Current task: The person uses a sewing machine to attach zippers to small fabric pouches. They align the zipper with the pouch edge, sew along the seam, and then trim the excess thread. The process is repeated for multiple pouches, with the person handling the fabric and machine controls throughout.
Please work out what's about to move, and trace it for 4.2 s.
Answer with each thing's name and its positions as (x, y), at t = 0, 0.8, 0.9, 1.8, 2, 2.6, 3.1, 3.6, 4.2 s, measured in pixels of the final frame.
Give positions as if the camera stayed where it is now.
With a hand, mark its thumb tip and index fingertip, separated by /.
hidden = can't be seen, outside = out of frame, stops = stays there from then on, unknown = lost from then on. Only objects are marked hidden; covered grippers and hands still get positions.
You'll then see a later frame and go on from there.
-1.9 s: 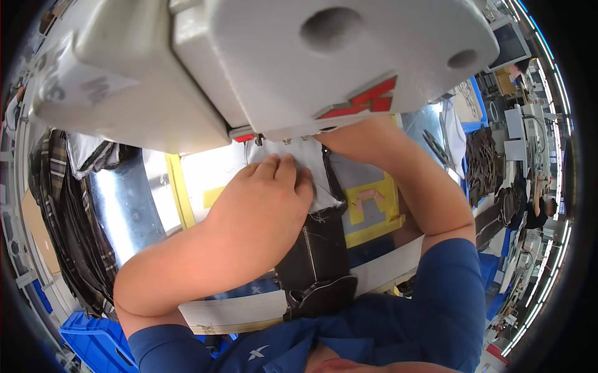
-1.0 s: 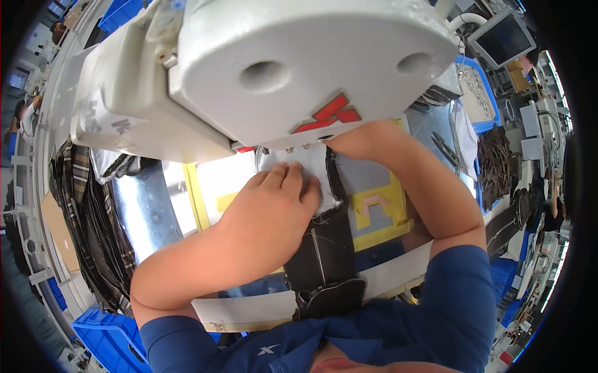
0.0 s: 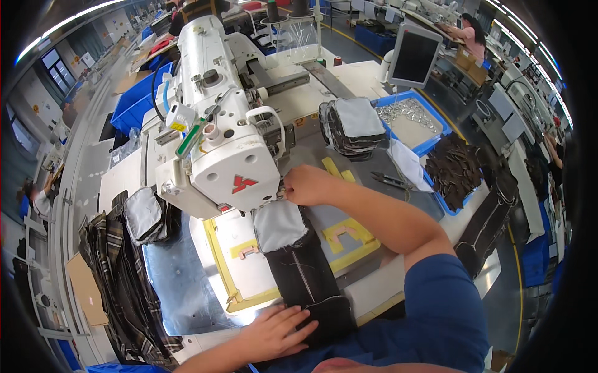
black zippered panel with end pouches: (299, 270) (353, 236) (381, 236) (486, 220) stops
black zippered panel with plaid lining: hidden hidden hidden hidden hidden (120, 290) (113, 295) (241, 317) (289, 265)
left hand: (302, 341)/(317, 323) (302, 346)/(310, 341) (293, 339)/(299, 334) (316, 304)/(312, 288) (224, 275)/(212, 265) (107, 290)/(102, 296) (92, 293)/(94, 296) (178, 273)/(203, 262) (277, 249)/(280, 231)
right hand: (291, 194)/(296, 194) (417, 156)/(416, 153) (453, 149)/(454, 148) (484, 155)/(486, 153) (403, 178)/(406, 172) (294, 240)/(303, 236) (292, 241)/(300, 237) (242, 298)/(217, 253) (296, 233)/(302, 232)

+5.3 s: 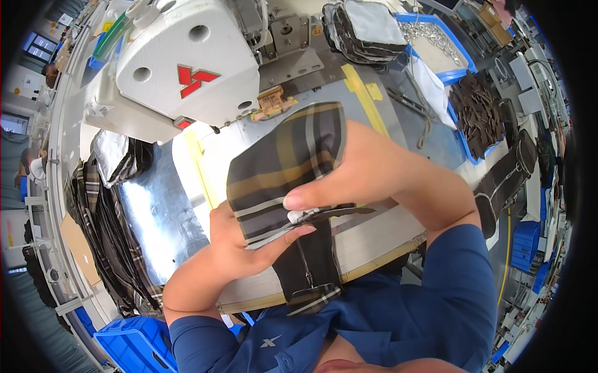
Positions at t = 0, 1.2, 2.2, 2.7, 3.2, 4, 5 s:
black zippered panel with plaid lining: (299, 228) (290, 239) (294, 253) (298, 258) (294, 257) (281, 254) (292, 261)
left hand: (300, 229)/(297, 208) (281, 238)/(293, 244) (276, 249)/(288, 263) (277, 251)/(280, 260) (276, 246)/(280, 251) (253, 248)/(256, 249) (276, 264)/(270, 250)
right hand: (292, 206)/(270, 181) (288, 225)/(263, 197) (311, 218)/(294, 214) (313, 235)/(298, 221) (307, 234)/(296, 221) (313, 248)/(305, 235) (318, 247)/(310, 233)

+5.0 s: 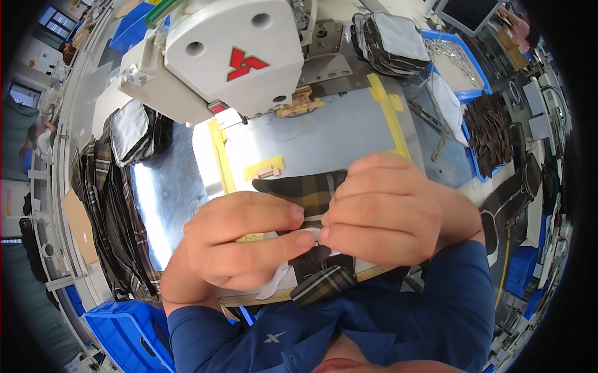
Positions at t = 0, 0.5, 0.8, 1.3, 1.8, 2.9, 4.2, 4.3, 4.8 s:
black zippered panel with plaid lining: (316, 252) (315, 250) (314, 238) (326, 198) stops
left hand: (298, 255)/(296, 239) (292, 233)/(299, 226) (295, 200)/(291, 184) (303, 175)/(280, 131) (319, 189)/(304, 131) (319, 193)/(306, 133) (309, 190)/(300, 130) stops
right hand: (342, 241)/(338, 225) (336, 234)/(324, 222) (313, 196)/(309, 181) (313, 123)/(328, 116) (315, 122)/(335, 122) (317, 169)/(317, 136) (388, 99)/(393, 89) (437, 86)/(442, 87) (481, 129)/(484, 123)

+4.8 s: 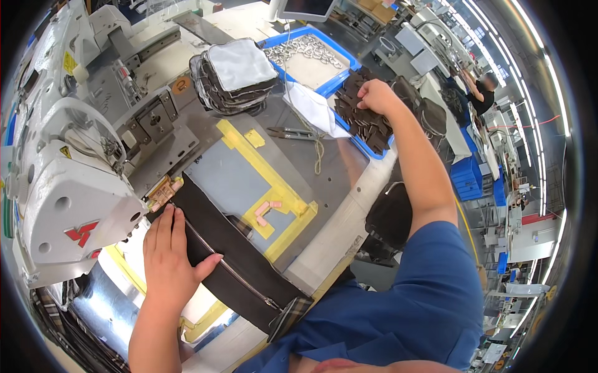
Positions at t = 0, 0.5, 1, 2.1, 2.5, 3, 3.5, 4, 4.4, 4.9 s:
black zippered panel with plaid lining: (232, 261) (224, 260) (226, 259) (229, 262) (228, 261) (228, 259) (227, 264) (216, 270) stops
small dark leather tab: (361, 102) (254, 120) (178, 198) (182, 210) (181, 209) (179, 203) (175, 204) (165, 212) stops
left hand: (212, 259)/(176, 212) (218, 258)/(179, 212) (226, 258)/(203, 229) (226, 258)/(204, 230) (223, 257)/(197, 225) (212, 255)/(181, 217) (207, 258)/(175, 217) (204, 260)/(165, 221) stops
right hand: (361, 105)/(361, 97) (261, 118)/(255, 109) (190, 195)/(183, 190) (198, 210)/(189, 205) (198, 210)/(187, 205) (198, 212)/(194, 207) (197, 211)/(193, 208) (187, 215)/(183, 212) (185, 219)/(178, 215) (189, 223)/(175, 217)

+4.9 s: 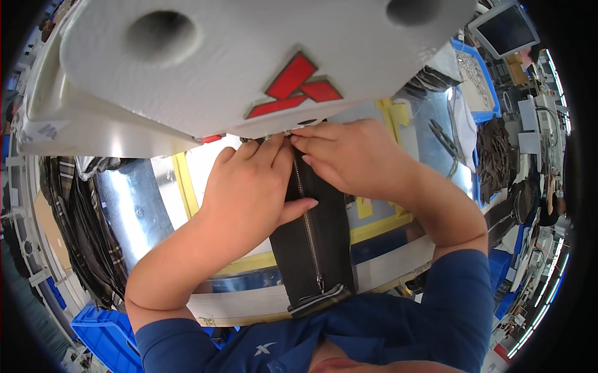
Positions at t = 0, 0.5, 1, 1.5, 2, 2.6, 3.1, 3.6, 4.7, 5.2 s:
black zippered panel with plaid lining: (309, 224) (316, 217) (327, 214) (332, 211) (333, 220) (336, 225) (337, 225) (334, 223) stops
silver metal clasp: hidden hidden hidden (478, 93) (301, 138) (287, 144) (319, 162) (331, 142) hidden hidden
left hand: (300, 206)/(284, 145) (297, 205)/(292, 146) (304, 195)/(309, 145) (309, 196)/(312, 152) (318, 205)/(318, 162) (318, 223)/(325, 200) (325, 226)/(330, 189) (324, 223)/(323, 159) (321, 217)/(314, 147) (321, 214)/(314, 144)
right hand: (314, 159)/(301, 143) (314, 162)/(308, 148) (476, 74)/(476, 73) (478, 82)/(479, 85) (354, 119)/(346, 102) (318, 159)/(302, 148) (326, 162)/(319, 153) (344, 139)/(330, 130) (326, 127)/(325, 121) (341, 154)/(325, 130)

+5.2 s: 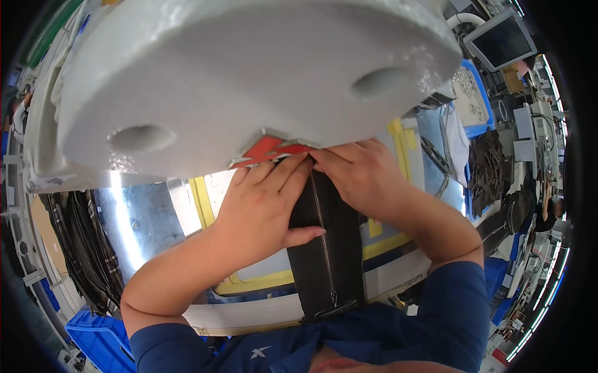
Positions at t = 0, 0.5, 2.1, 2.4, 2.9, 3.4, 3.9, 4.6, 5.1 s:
black zippered panel with plaid lining: (324, 238) (322, 236) (301, 240) (301, 243) (303, 248) (302, 248) (301, 245) (302, 244) (302, 241)
left hand: (311, 231)/(305, 164) (305, 225)/(299, 163) (296, 211)/(277, 158) (300, 222)/(275, 158) (308, 238)/(273, 157) (305, 234)/(274, 152) (303, 233)/(277, 154) (304, 232)/(276, 154) (291, 227)/(262, 159)
right hand: (331, 173)/(316, 150) (324, 167)/(314, 149) (300, 180)/(296, 154) (295, 193)/(294, 153) (290, 213)/(292, 153) (289, 212)/(293, 150) (289, 214)/(294, 150) (290, 214)/(295, 152) (284, 211)/(293, 146)

